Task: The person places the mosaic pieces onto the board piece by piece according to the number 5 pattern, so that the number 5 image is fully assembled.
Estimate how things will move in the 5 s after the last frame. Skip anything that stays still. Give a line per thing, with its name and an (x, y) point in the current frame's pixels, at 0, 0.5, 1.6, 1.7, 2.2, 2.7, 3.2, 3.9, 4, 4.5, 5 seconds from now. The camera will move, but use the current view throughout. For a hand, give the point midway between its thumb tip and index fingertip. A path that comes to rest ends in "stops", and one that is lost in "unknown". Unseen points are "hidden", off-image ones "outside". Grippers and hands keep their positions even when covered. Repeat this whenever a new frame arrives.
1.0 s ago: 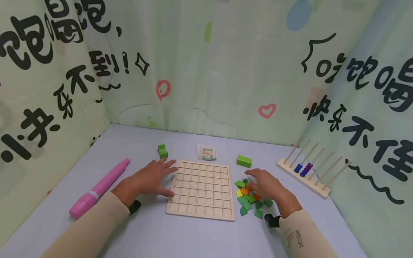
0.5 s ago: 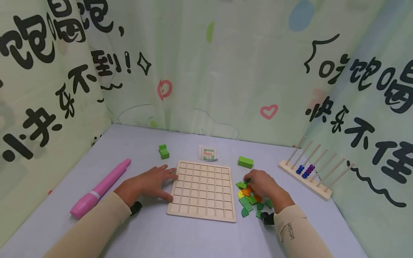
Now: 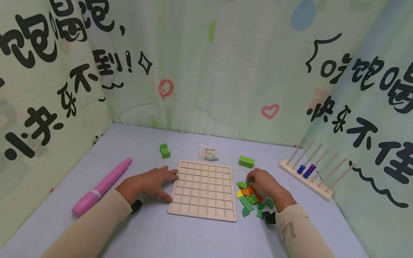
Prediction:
dark green quarter-round tile: (248, 183) (248, 182) (204, 174) (201, 174) (197, 172) stops
right hand: (253, 182) (253, 181) (210, 170) (208, 169) (203, 169) (203, 169) (217, 173) (248, 182) (250, 184) (251, 191) (249, 189)

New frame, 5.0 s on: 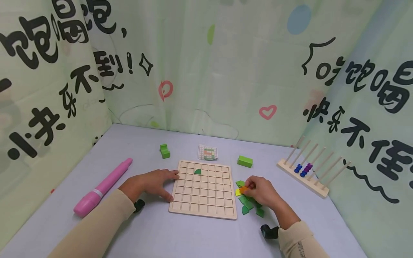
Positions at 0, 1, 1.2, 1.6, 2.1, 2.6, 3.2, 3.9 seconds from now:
orange square tile: (244, 190) (207, 179) (199, 177) stops
right hand: (249, 188) (213, 176) (206, 175) (203, 174) (203, 175) (210, 175) (240, 182) (254, 187)

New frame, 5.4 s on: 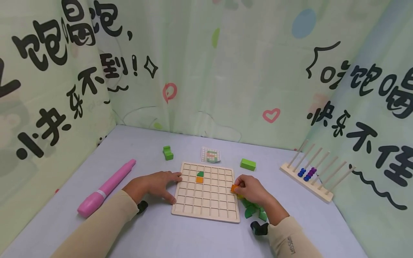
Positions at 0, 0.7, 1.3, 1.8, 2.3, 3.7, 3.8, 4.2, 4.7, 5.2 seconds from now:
orange square tile: (234, 188) (201, 186) stops
orange square tile: (246, 194) (246, 194) (246, 194) (246, 194) hidden (247, 195) (247, 195) (247, 195) (240, 192) (218, 189)
right hand: (240, 187) (209, 184) (205, 183) (207, 184) (232, 186) (251, 194) (251, 194) (252, 194) (244, 188) (225, 185)

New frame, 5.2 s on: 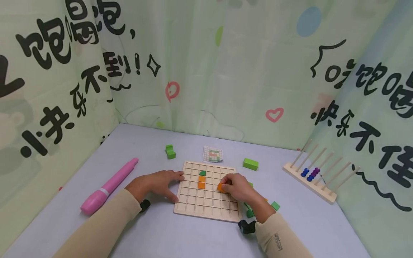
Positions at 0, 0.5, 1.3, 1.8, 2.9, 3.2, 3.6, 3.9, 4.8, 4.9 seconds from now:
orange square tile: (220, 188) (210, 185) stops
orange square tile: (263, 200) (263, 200) (263, 200) (263, 200) (262, 199) (262, 199) (263, 199) (263, 199) (235, 193) (229, 191)
right hand: (227, 184) (217, 183) (214, 184) (221, 183) (266, 196) (267, 197) (267, 199) (268, 198) (241, 190) (236, 188)

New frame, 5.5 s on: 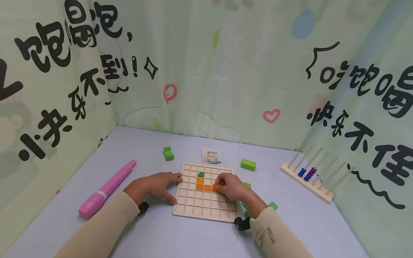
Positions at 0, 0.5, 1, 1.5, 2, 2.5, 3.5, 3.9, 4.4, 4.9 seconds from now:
light green square tile: (248, 186) (248, 186) (248, 186) (248, 186) (248, 186) (247, 184) (233, 180) (215, 177) (207, 174) (208, 175)
right hand: (222, 185) (220, 186) (220, 187) (236, 183) (250, 182) (252, 183) (239, 180) (221, 175) (213, 172) (213, 172)

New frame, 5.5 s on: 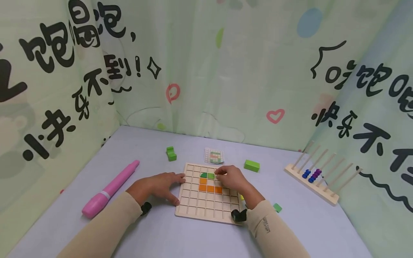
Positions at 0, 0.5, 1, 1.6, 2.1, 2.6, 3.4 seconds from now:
light green square tile: (246, 188) (246, 188) (246, 188) (248, 189) (242, 184) (223, 178) (217, 176)
right hand: (221, 174) (247, 180) (252, 186) (254, 188) (249, 182) (230, 176) (224, 173)

